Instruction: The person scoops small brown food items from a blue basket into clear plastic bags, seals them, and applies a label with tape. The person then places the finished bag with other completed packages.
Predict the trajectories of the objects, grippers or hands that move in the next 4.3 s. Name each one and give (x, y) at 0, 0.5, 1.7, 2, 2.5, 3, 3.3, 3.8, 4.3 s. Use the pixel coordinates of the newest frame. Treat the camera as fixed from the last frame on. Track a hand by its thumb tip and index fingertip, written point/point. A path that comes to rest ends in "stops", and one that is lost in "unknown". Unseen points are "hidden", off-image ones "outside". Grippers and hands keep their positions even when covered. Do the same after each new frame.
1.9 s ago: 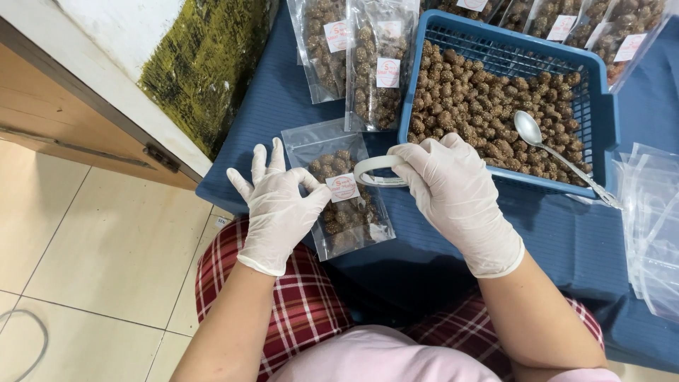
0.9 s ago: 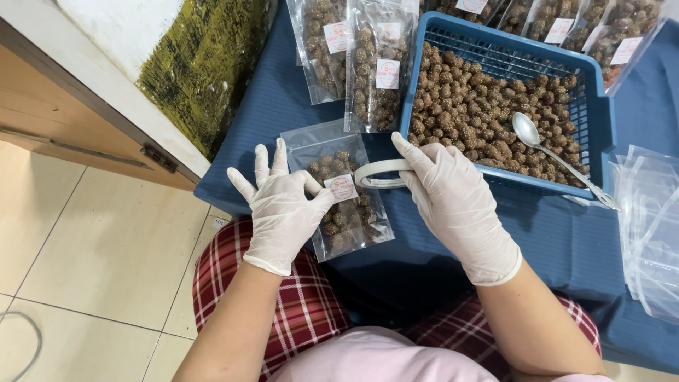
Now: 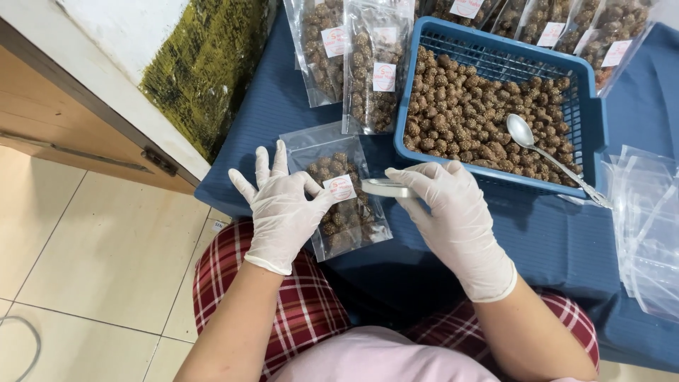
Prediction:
filled clear snack bag with label: (336, 191) (336, 191) (336, 191) (336, 191) (336, 191) (336, 191) (336, 191) (337, 193) (342, 204)
roll of clear tape: (393, 188) (391, 175) (398, 175) (398, 175) (398, 175) (398, 175) (398, 175) (398, 175) (394, 184)
left hand: (338, 186)/(325, 200) (334, 187)/(322, 200) (331, 194)/(322, 201) (325, 194)/(320, 201) (319, 199)/(319, 197) (308, 183)/(297, 159) (329, 192)/(297, 167) (346, 206)/(354, 185) (358, 217)/(355, 200)
right hand: (403, 196)/(389, 178) (394, 174)/(386, 153) (359, 200)/(344, 195) (360, 199)/(346, 196) (356, 198)/(345, 193) (354, 196)/(344, 193) (351, 198)/(348, 196) (363, 204)/(357, 199) (407, 180)/(396, 170)

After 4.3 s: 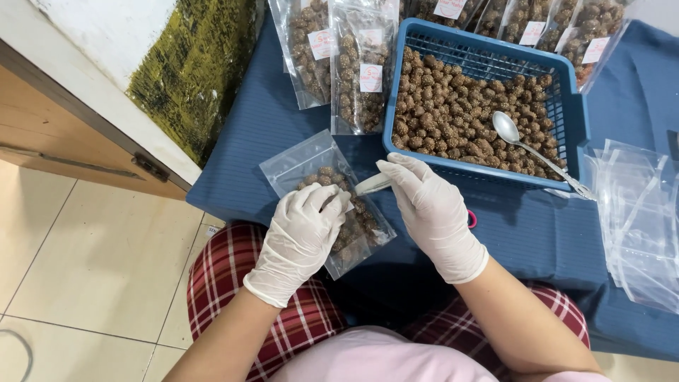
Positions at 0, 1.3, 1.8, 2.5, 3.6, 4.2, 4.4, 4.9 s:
filled clear snack bag with label: (331, 203) (356, 227) (356, 227) (356, 227) (356, 227) (355, 226) (355, 224) (340, 194)
roll of clear tape: (382, 181) (404, 186) (409, 188) (411, 188) (411, 188) (407, 181) (407, 178) (383, 174)
scissors with pink and black handles: (469, 218) (448, 229) (422, 250) (414, 240) (440, 229) (465, 219) stops
left hand: (347, 216)/(344, 198) (394, 216)/(397, 203) (403, 216)/(405, 202) (396, 213)/(398, 200) (399, 211)/(397, 194) (396, 203)/(393, 189) (395, 202)/(392, 186) (391, 190)/(389, 180)
right hand: (394, 177)/(382, 168) (461, 251)/(466, 242) (421, 285)/(447, 264) (415, 269)/(438, 255) (441, 257)/(464, 242) (388, 260)/(381, 219) (388, 261)/(398, 214) (383, 229)/(396, 203)

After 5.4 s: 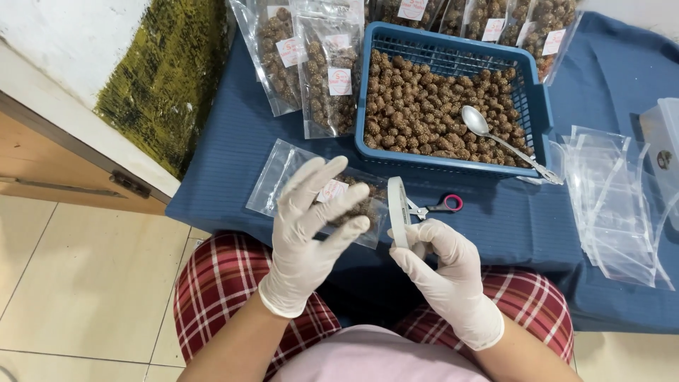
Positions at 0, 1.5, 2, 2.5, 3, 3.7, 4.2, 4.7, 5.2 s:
filled clear snack bag with label: (316, 192) (316, 192) (316, 192) (316, 192) (316, 192) (309, 212) (375, 183) (412, 171) (435, 169)
roll of clear tape: (399, 214) (402, 229) (409, 249) (460, 238) (532, 216) stops
left hand: (366, 217)/(362, 188) (374, 219)/(363, 237) (369, 230)/(373, 224) (316, 193)/(317, 187) (276, 216)/(278, 208) (324, 265)/(337, 255) (375, 250)/(388, 219) (402, 240)/(415, 209) (431, 230)/(442, 221)
right hand: (394, 252)/(397, 245) (392, 261)/(394, 247) (423, 276)/(415, 268) (480, 264)/(470, 255) (497, 217)/(509, 199) (351, 293)/(351, 269) (430, 229)/(423, 211) (456, 224)/(450, 210) (470, 222)/(470, 209)

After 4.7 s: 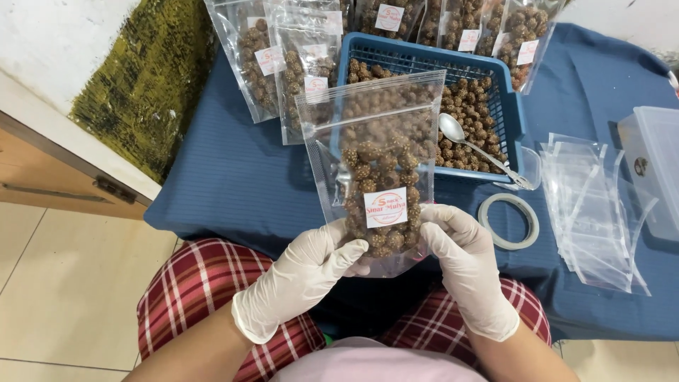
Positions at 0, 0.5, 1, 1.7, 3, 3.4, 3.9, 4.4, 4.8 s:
filled clear snack bag with label: (377, 176) (399, 174) (392, 182) (381, 177) (385, 183) (385, 182) (384, 181) (381, 181) (370, 178)
left hand: (367, 243)/(384, 214) (394, 233)/(407, 225) (389, 281)/(367, 190) (373, 259)/(334, 218) (370, 265)/(336, 227) (369, 264)/(328, 215) (372, 264)/(325, 214) (383, 285)/(317, 209) (360, 238)/(361, 195)
right hand: (426, 228)/(422, 215) (441, 227)/(442, 215) (434, 236)/(432, 224) (396, 273)/(442, 187) (403, 258)/(426, 223) (403, 259)/(427, 227) (400, 255)/(426, 223) (399, 253)/(421, 218) (392, 244)/(409, 208)

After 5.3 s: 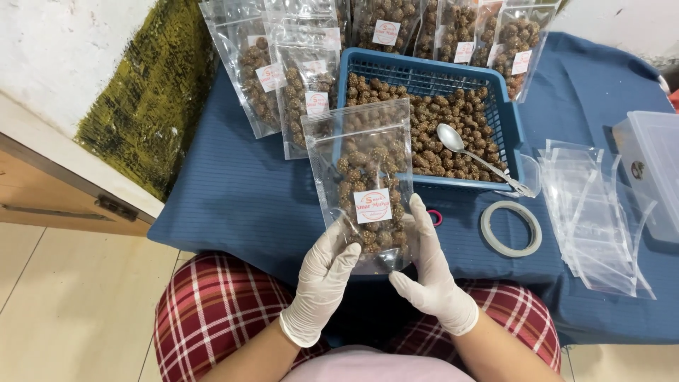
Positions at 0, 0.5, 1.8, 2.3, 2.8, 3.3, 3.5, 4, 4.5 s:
filled clear snack bag with label: (365, 188) (380, 200) (208, 115) (238, 88) (243, 85) (225, 97) (195, 78) (540, 96) (542, 61)
left hand: (359, 245)/(360, 204) (366, 255)/(367, 216) (222, 158)/(208, 128) (241, 113)/(206, 84) (245, 108)/(202, 77) (202, 118)/(192, 91) (182, 113)/(166, 92) (392, 171)/(378, 119) (370, 154)/(380, 145)
right hand: (392, 273)/(416, 206) (412, 220)/(412, 188) (389, 253)/(381, 221) (384, 256)/(375, 227) (381, 256)/(370, 231) (381, 256)/(369, 232) (388, 247)/(377, 220) (504, 168)/(516, 139) (561, 99)/(562, 72)

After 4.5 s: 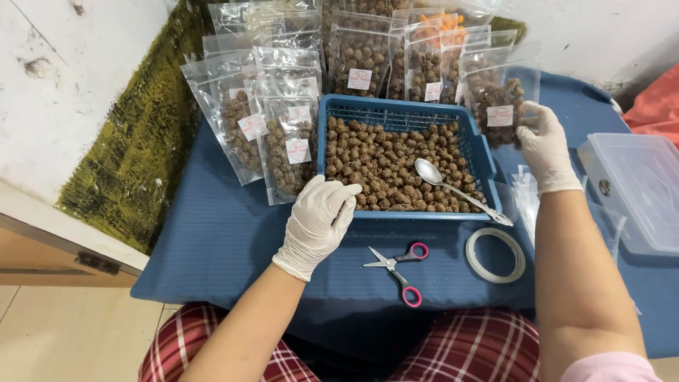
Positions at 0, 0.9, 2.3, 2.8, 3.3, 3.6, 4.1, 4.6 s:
filled clear snack bag with label: (502, 98) (482, 85) (482, 96) stops
stack of empty clear plastic bags: (573, 233) (573, 233) (556, 226) (557, 215) (559, 216) (561, 212) stops
left hand: (350, 198)/(358, 189) (353, 199)/(360, 187) (575, 253)/(553, 239) (577, 238)/(541, 226) (566, 279)/(561, 256) (578, 246)/(553, 236) (553, 232)/(553, 222) (553, 245)/(565, 224)
right hand: (523, 131)/(521, 106) (491, 121)/(508, 104) (565, 243)/(564, 223) (553, 255)/(570, 221) (566, 253)/(576, 218) (564, 254)/(573, 219) (567, 245)/(575, 216) (569, 238)/(570, 218)

